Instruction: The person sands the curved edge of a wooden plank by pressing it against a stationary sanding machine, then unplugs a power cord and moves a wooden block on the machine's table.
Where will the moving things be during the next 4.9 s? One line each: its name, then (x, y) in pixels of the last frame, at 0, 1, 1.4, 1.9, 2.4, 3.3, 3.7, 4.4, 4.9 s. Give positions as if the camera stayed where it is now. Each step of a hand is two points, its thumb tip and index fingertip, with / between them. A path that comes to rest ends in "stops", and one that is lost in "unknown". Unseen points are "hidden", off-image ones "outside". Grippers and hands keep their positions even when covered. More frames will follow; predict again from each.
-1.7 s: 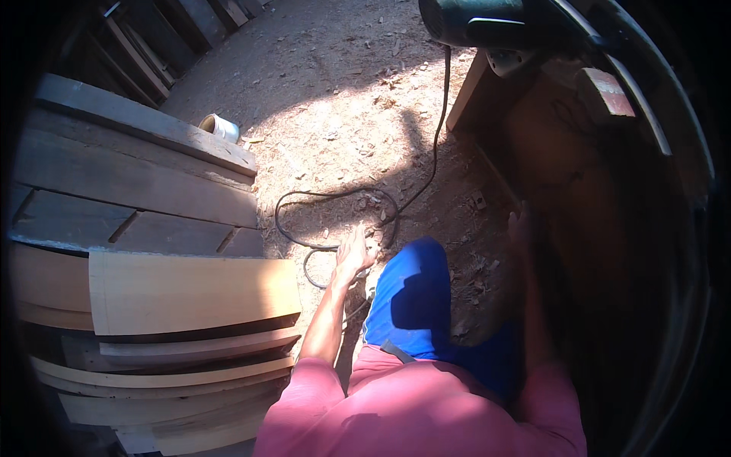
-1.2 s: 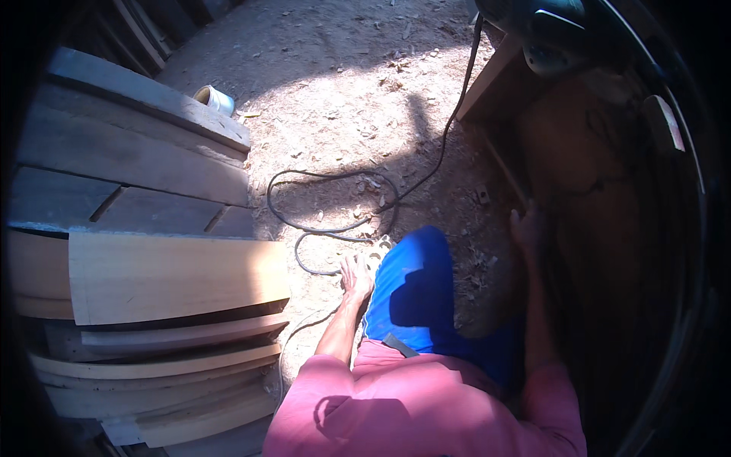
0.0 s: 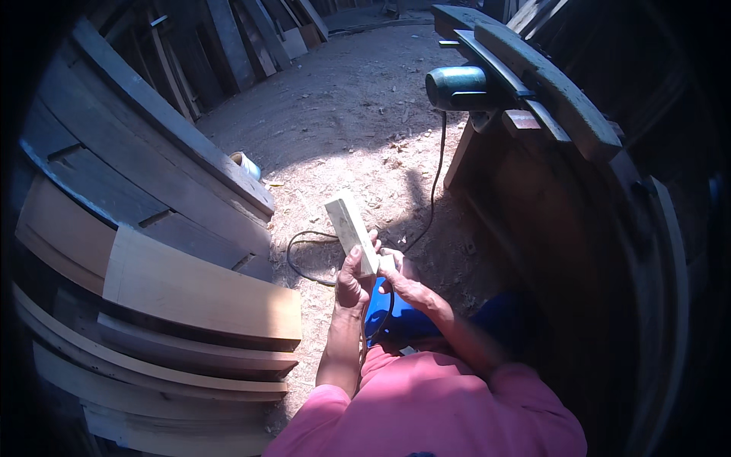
white power strip: (352, 234) (352, 303) (333, 305) (314, 311) (317, 310) (318, 315) (354, 324) (277, 248) (344, 297)
black power cord with plug: (388, 306) (389, 279) (375, 289) (351, 307) (345, 307) (331, 282) stops
left hand: (361, 248)/(367, 234) (326, 310)/(338, 308) (316, 300)/(327, 289) (289, 305)/(304, 285) (302, 298)/(321, 284) (307, 305)/(294, 306) (371, 339)/(364, 345) (277, 248)/(271, 257) (337, 289)/(340, 298)
right hand: (385, 266)/(382, 255) (377, 297)/(386, 286) (375, 304)/(374, 284) (351, 320)/(351, 305) (349, 319)/(343, 312) (439, 266)/(445, 249) (514, 271)/(526, 255) (518, 271)/(533, 255) (522, 271)/(537, 257)

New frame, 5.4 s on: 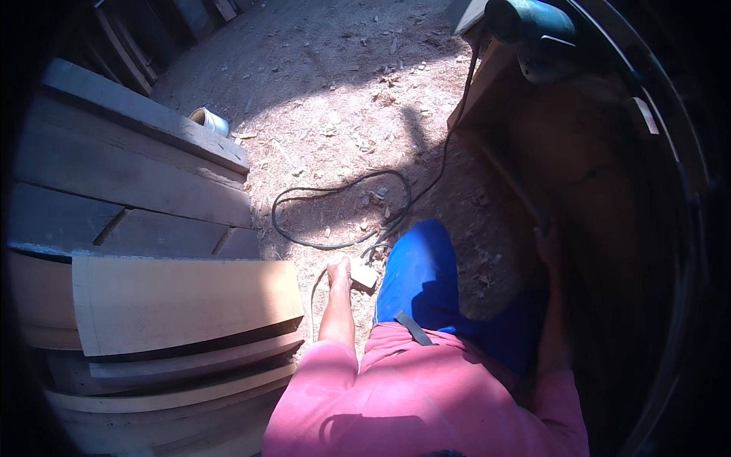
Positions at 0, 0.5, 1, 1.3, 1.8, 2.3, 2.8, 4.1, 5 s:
white power strip: (360, 273) (296, 235) (295, 245) stops
left hand: (345, 254)/(343, 257) (272, 231)/(277, 241) (347, 226)/(350, 234) (434, 142)/(411, 120) (430, 104)/(423, 103) (472, 78)/(468, 71) (505, 76)/(506, 63) (501, 56)/(505, 56) (504, 61)/(507, 57)
right hand: (536, 230)/(552, 218) (535, 230)/(550, 217) (533, 231)/(550, 219) (535, 228)/(550, 219) (533, 221)/(554, 208) (580, 179)/(581, 171) (530, 123)/(534, 115) (504, 71)/(508, 67) (514, 80)/(528, 75)

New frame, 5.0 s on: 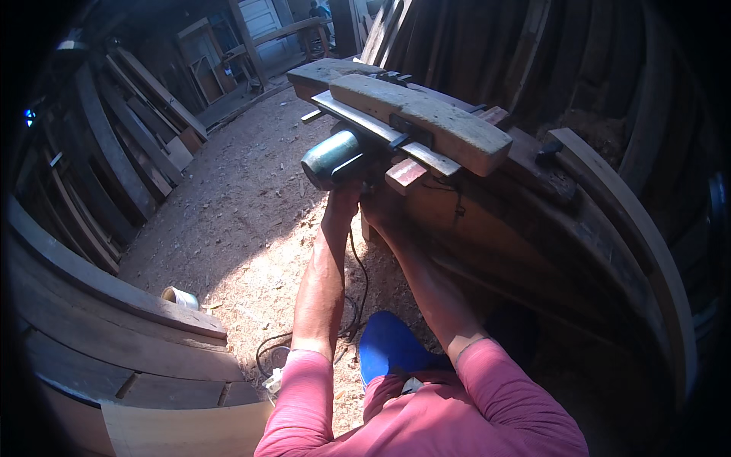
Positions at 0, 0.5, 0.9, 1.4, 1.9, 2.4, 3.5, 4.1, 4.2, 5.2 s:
long light wooden plank: (646, 234) (646, 234) (646, 234) (646, 234) (646, 234) (646, 234) (646, 234) (637, 248) (643, 250) (608, 190)
left hand: (357, 172)/(360, 165) (355, 175)/(356, 172) (354, 178)/(358, 174) (357, 176)/(360, 172) (343, 180)/(348, 180) (352, 237)/(354, 239) (485, 407)/(466, 400) (589, 354)/(561, 353) (611, 328)/(584, 326) (607, 202)/(551, 244)
right hand: (364, 186)/(373, 173) (359, 184)/(366, 174) (357, 180)/(364, 172) (362, 176)/(368, 170) (374, 245)/(381, 240) (385, 295)/(397, 293) (636, 338)/(641, 312) (646, 329)/(648, 265) (656, 320)/(651, 262) (701, 269)/(641, 281)

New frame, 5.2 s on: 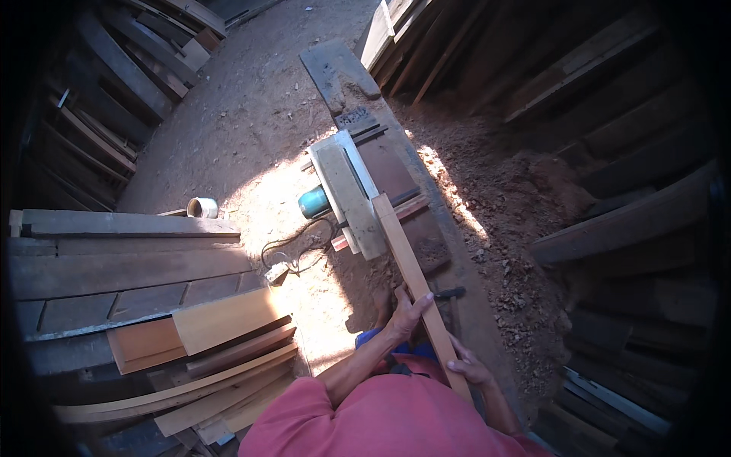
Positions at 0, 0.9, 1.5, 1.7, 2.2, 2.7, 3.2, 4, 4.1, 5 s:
long light wooden plank: (423, 297) (412, 283) (412, 284) (424, 294) (484, 313) (474, 321) (475, 320) (478, 342) (480, 343) (453, 317)
left hand: (431, 296)/(414, 282) (418, 276)/(408, 272) (415, 275)/(406, 267) (431, 289)/(414, 281) (481, 322)/(475, 285) (494, 346)/(477, 299) (496, 346)/(476, 295) (506, 361)/(493, 303) (508, 367)/(494, 303) (418, 284)/(450, 287)
right hand: (449, 364)/(444, 333) (441, 348)/(436, 317) (438, 345)/(435, 314) (447, 359)/(442, 331) (497, 342)/(480, 330) (468, 354)/(452, 348) (468, 354)/(456, 347) (474, 357)/(469, 350) (477, 356)/(470, 350) (481, 376)/(465, 354)

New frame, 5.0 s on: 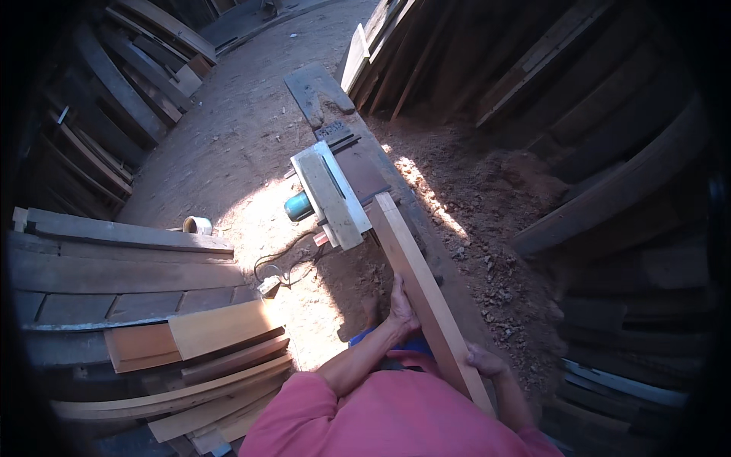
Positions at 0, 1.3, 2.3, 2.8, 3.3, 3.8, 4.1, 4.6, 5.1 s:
long light wooden plank: (427, 297) (393, 279) (391, 274) (390, 273) (421, 292) (447, 285) (438, 290) (442, 289) (418, 294)
left hand: (394, 272)/(426, 274) (390, 259)/(395, 259) (386, 253)/(392, 254) (385, 250)/(391, 250) (413, 280)/(420, 280) (446, 266)/(427, 229) (413, 204)/(406, 193) (442, 240)/(406, 201) (431, 289)/(416, 271)
right hand: (463, 354)/(447, 337) (414, 326)/(411, 297) unknown

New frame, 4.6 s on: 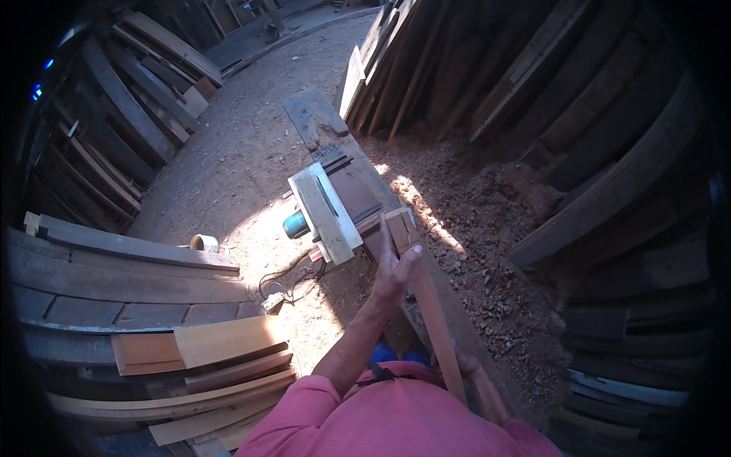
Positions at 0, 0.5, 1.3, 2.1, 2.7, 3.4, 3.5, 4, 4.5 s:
long light wooden plank: (427, 299) (408, 306) (400, 304) (387, 295) (383, 288) (383, 285) (382, 285) (386, 289) (434, 307)
left hand: (418, 250)/(387, 216) (416, 299)/(404, 283) (398, 280)/(387, 273) (380, 267)/(386, 268) (374, 256)/(381, 260) (370, 250)/(377, 257) (369, 249)/(376, 257) (372, 258)/(381, 264) (433, 308)/(423, 294)
right hand: (453, 338)/(431, 359) (442, 339)/(423, 355) (423, 353)/(422, 328) (406, 335)/(407, 316) unknown

